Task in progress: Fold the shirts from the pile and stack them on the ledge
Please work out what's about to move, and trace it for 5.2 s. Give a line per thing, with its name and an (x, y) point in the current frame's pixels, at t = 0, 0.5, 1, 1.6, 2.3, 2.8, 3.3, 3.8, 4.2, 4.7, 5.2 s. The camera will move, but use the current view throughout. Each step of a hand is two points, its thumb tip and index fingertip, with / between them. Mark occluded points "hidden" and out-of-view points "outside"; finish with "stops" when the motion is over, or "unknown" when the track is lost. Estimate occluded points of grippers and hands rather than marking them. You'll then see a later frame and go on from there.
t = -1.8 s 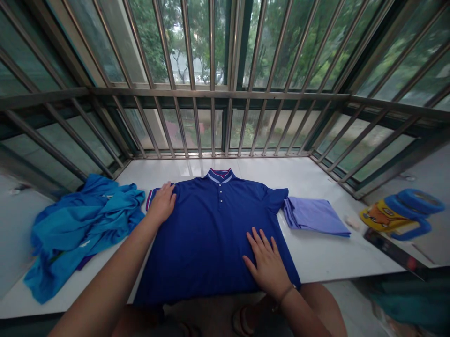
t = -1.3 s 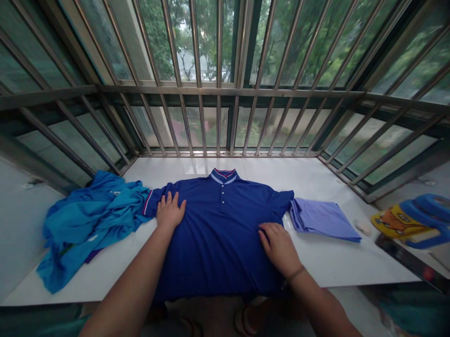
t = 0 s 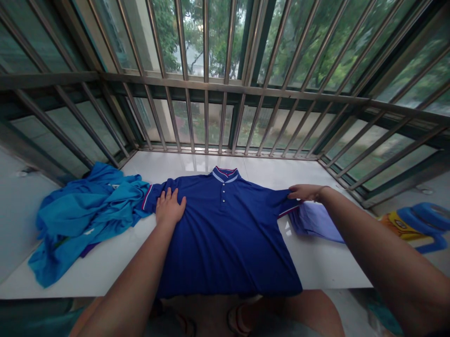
navy blue polo shirt: (225, 232) (225, 233) (232, 239) (233, 246) (229, 231) (227, 220) stops
left hand: (184, 197)/(175, 189) (184, 197)/(175, 189) (242, 189)/(245, 184) (239, 183)/(235, 175) (231, 181)/(234, 178) (214, 174)/(210, 174) (214, 173)/(211, 172) (212, 176)/(212, 174) (213, 172)/(212, 172) (203, 173)/(204, 173) (205, 175)/(206, 177)
right hand: (284, 200)/(287, 199) (285, 198)/(292, 199) (289, 207)/(291, 197) (300, 195)/(303, 198) (241, 178)/(244, 179) (242, 179)/(243, 179) (245, 174)/(245, 177) (239, 176)/(239, 176) stops

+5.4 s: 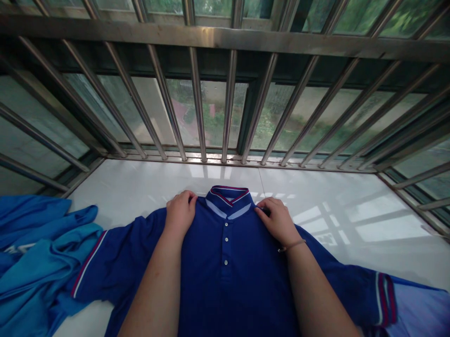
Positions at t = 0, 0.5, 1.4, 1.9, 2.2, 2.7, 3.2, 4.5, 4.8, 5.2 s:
left hand: (195, 197)/(196, 199) (209, 203)/(207, 201) (208, 201)/(207, 201) (208, 199)/(205, 200) (205, 196)/(198, 207) (204, 196)/(198, 208) (204, 196)/(199, 208) (209, 202)/(217, 199) stops
right hand: (257, 208)/(258, 209) (257, 208)/(257, 209) (257, 207)/(256, 208) (257, 204)/(262, 209) (256, 204)/(265, 212) (259, 203)/(265, 213) (259, 203)/(266, 212) (251, 212)/(245, 201) stops

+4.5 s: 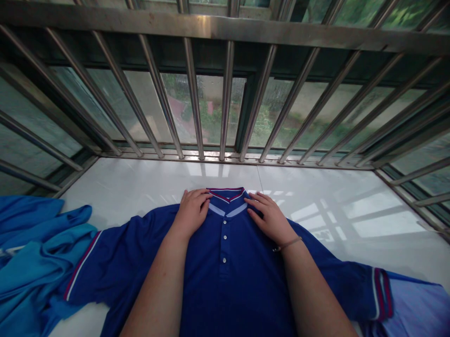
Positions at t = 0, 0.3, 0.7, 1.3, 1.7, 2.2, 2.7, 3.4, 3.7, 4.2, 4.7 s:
navy blue polo shirt: (226, 275) (227, 275) (227, 277) outside outside outside outside outside outside (218, 323) outside
turquoise shirt with white logo: (39, 260) (39, 260) (39, 260) (39, 260) (39, 260) (34, 248) (40, 244) (47, 240) stops
left hand: (207, 201)/(214, 197) (207, 200)/(213, 196) (207, 200)/(213, 196) outside/(206, 319) outside (63, 304)/(73, 261) unknown
right hand: (249, 210)/(243, 200) (249, 209)/(243, 199) (250, 208)/(243, 199) (252, 210)/(245, 197) outside/(240, 333) outside outside outside outside (384, 292)/(368, 275) (356, 317)/(340, 288)

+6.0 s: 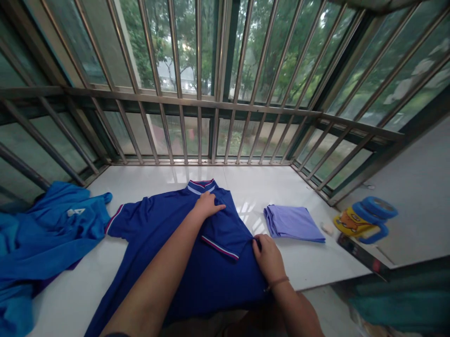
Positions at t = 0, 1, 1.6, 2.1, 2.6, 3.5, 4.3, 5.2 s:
navy blue polo shirt: (197, 255) (206, 256) (206, 257) (198, 253) (198, 249) (193, 255) (191, 251) (196, 252)
left hand: (223, 206)/(216, 203) (233, 204)/(234, 194) (238, 195)/(242, 193) (220, 224)/(224, 215) (125, 222)/(115, 225) (148, 246)/(153, 241) (135, 241)/(138, 230) (130, 236)/(135, 240)
right hand: (254, 240)/(253, 240) (255, 236)/(254, 240) (257, 239)/(255, 237) (261, 237)/(259, 237) (259, 236)/(259, 237) (179, 211)/(182, 207) (162, 193)/(164, 190) (202, 293)/(192, 279)

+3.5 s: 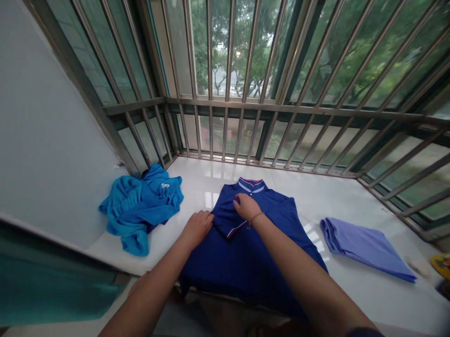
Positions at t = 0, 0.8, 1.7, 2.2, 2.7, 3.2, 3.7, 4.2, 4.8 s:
left hand: (210, 224)/(212, 221) (200, 218)/(201, 210) (198, 213)/(200, 217) (216, 195)/(220, 195) (221, 195)/(220, 188) (236, 187)/(233, 185) (233, 182)/(235, 183) (233, 197)/(240, 197) (232, 193)/(236, 194)
right hand: (234, 202)/(235, 199) (216, 184)/(218, 182) (254, 279)/(246, 264) (219, 285)/(217, 260) (202, 250)/(204, 230) (263, 189)/(264, 188) (267, 189)/(265, 188) (277, 213)/(267, 209) (273, 201)/(269, 200)

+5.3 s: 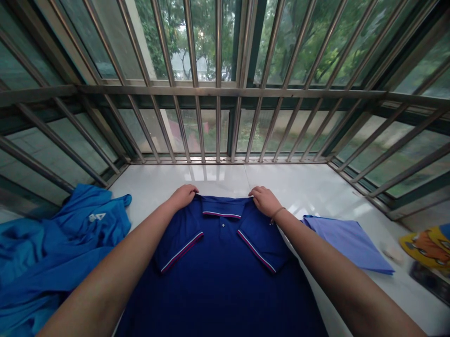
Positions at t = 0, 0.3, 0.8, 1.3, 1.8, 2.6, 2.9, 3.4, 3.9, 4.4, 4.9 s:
navy blue polo shirt: (222, 264) (223, 264) (222, 265) (221, 262) (220, 252) (220, 285) (218, 288) (220, 288) (219, 289) (220, 281) (218, 279)
left hand: (195, 192)/(199, 194) (196, 194)/(196, 195) (182, 202)/(185, 196) (180, 198)/(178, 195) (170, 182)/(169, 181) (129, 323)/(136, 309) (177, 315)/(177, 286) (175, 294)/(199, 278) (161, 288)/(176, 270) (171, 223)/(164, 227) (163, 220)/(153, 222)
right hand: (253, 197)/(249, 196) (261, 192)/(262, 196) (263, 208)/(261, 201) (265, 201)/(265, 200) (271, 183)/(270, 181) (315, 316)/(308, 305) (275, 321)/(273, 300) (252, 296)/(241, 285) (260, 287)/(258, 284) (271, 223)/(274, 227) (273, 221)/(277, 225)

